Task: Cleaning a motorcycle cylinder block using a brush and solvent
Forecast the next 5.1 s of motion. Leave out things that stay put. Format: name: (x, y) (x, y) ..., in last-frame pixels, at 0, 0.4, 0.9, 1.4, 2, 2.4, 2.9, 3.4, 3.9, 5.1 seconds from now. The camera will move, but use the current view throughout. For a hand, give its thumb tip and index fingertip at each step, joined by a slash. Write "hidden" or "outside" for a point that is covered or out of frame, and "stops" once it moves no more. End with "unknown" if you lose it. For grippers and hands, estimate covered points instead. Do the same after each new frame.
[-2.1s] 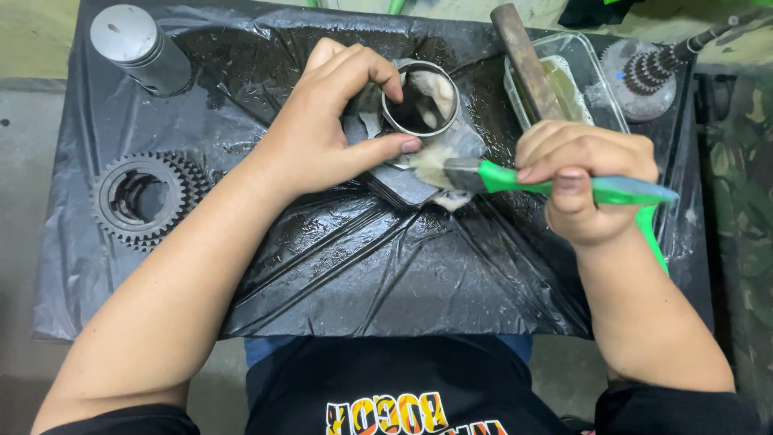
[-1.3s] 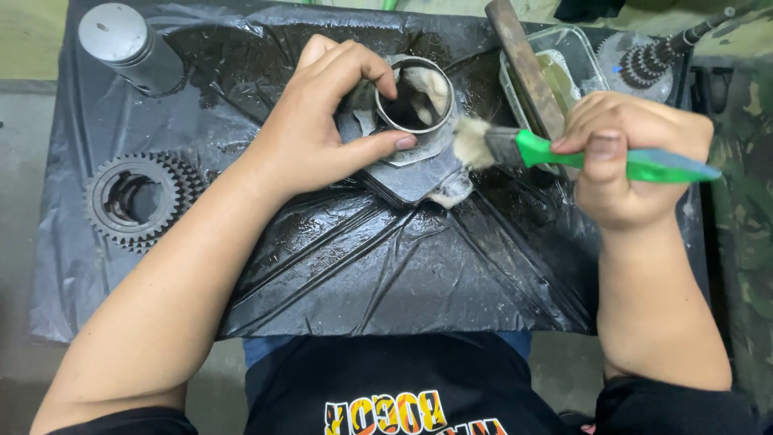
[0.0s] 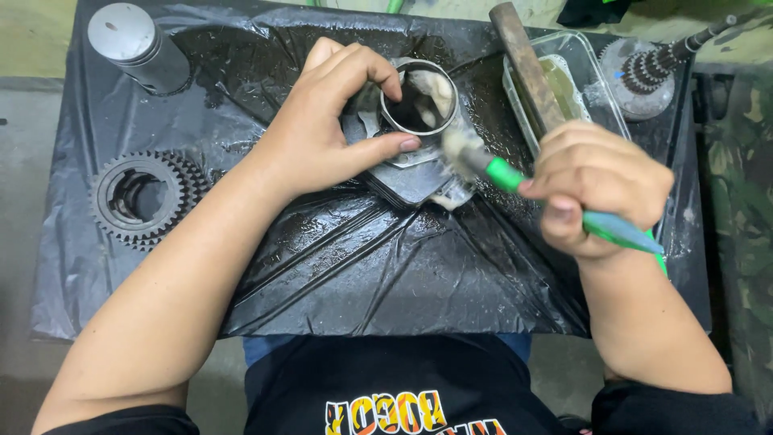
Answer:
green-handled paintbrush: (543, 196) (559, 164) (562, 165) (559, 174) (569, 159) (538, 191) (526, 189) (543, 180) (538, 188) (557, 161)
right hand: (552, 202)/(528, 199) (591, 138)/(555, 157) (600, 137)/(559, 158) (588, 140)/(548, 168) (606, 129)/(564, 153) (560, 162)/(532, 194) (549, 163)/(517, 192) (566, 163)/(529, 185) (553, 180)/(521, 194) (577, 131)/(544, 161)

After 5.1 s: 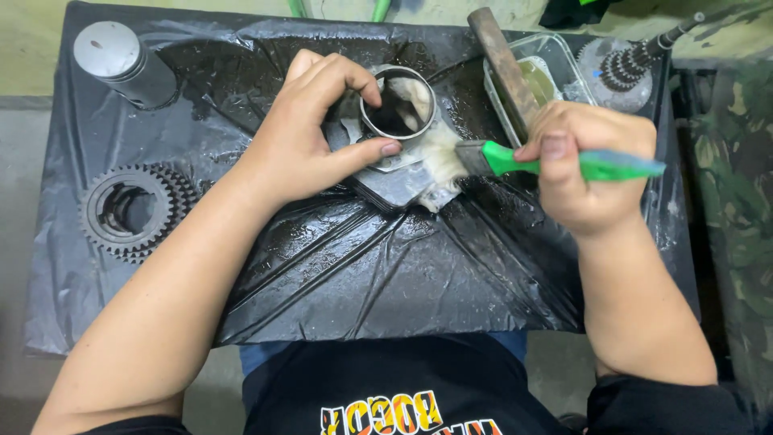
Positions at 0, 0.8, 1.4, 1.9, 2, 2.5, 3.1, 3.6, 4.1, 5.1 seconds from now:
green-handled paintbrush: (534, 161) (492, 218) (520, 188) (511, 197) (505, 199) (503, 205) (518, 188) (514, 193) (519, 185) (533, 151)
right hand: (550, 131)/(523, 161) (486, 246)/(479, 219) (527, 186)/(500, 185) (519, 207)/(496, 199) (517, 197)/(496, 206) (519, 218)/(491, 207) (542, 177)/(504, 187) (528, 198)/(497, 191) (540, 193)/(510, 191) (560, 112)/(522, 146)

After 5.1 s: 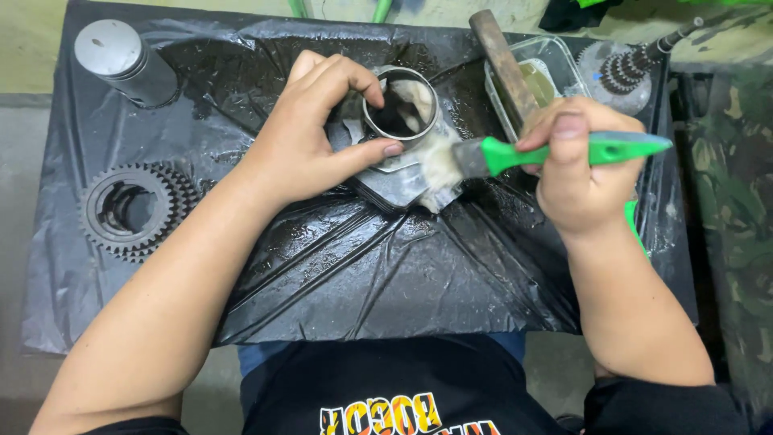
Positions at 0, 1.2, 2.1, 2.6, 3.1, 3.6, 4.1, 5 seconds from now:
green-handled paintbrush: (536, 153) (495, 203) (506, 200) (526, 154) (510, 138) (491, 210) (494, 180) (514, 161)
right hand: (563, 115)/(525, 149) (495, 212)/(507, 229) (522, 204)/(492, 205) (571, 121)/(522, 150) (549, 90)/(511, 128) (479, 230)/(489, 229) (536, 151)/(495, 176) (557, 119)/(516, 155)

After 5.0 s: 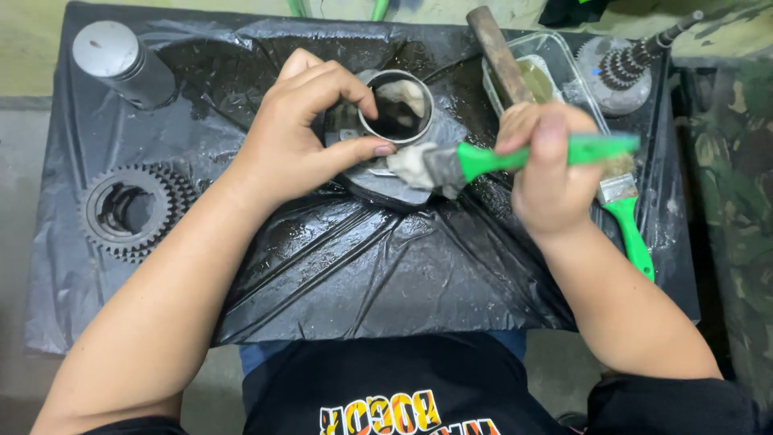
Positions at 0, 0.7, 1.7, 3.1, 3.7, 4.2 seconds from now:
green-handled paintbrush: (507, 157) (495, 203) (461, 216) (529, 109) (494, 205) (494, 130)
right hand: (549, 114)/(509, 152) (523, 219)/(488, 215) (435, 267)/(455, 231) (586, 52)/(545, 94) (524, 219)/(485, 216) (529, 65)/(502, 109)

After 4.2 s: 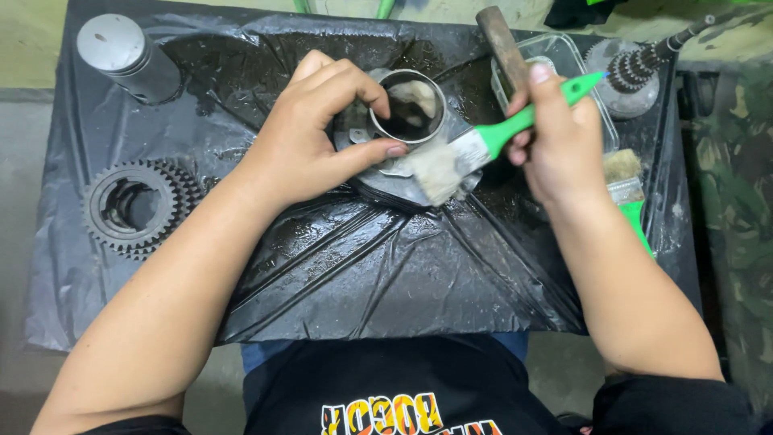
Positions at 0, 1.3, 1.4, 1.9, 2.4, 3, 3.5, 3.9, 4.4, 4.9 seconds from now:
green-handled paintbrush: (504, 132) (514, 173) (528, 170) (559, 68) (532, 100) (528, 127) (554, 111) (550, 100) (566, 97) (564, 94)
left hand: (405, 149)/(381, 118) (405, 150)/(382, 120) (405, 150)/(382, 118) (404, 151)/(387, 103) (403, 154)/(372, 75) (405, 156)/(379, 76) (400, 158)/(382, 80) (409, 165)/(378, 85) (404, 161)/(374, 63) (403, 158)/(398, 67)
right hand: (542, 67)/(512, 110) (488, 218)/(493, 178) (518, 206)/(511, 174) (662, 66)/(597, 67) (598, 64)/(561, 90) (604, 89)/(553, 117) (677, 55)/(589, 97) (666, 44)/(579, 93) (691, 52)/(594, 86) (680, 49)/(593, 86)

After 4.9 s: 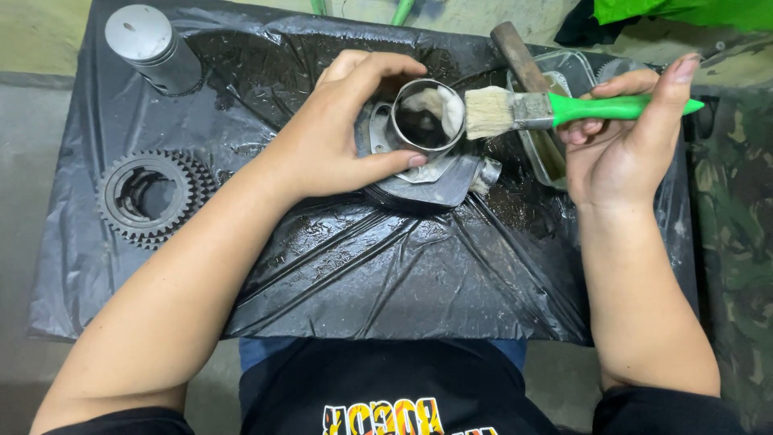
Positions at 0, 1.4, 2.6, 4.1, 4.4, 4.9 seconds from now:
green-handled paintbrush: (580, 109) (570, 172) (542, 135) (607, 142) (589, 162) (581, 169)
left hand: (420, 161)/(422, 73) (424, 158)/(408, 83) (403, 136)/(397, 76) stops
right hand: (696, 71)/(608, 103) (643, 163)/(566, 166) (587, 151)/(558, 139) (688, 96)/(616, 132) (628, 131)/(583, 154) (621, 149)/(571, 157)

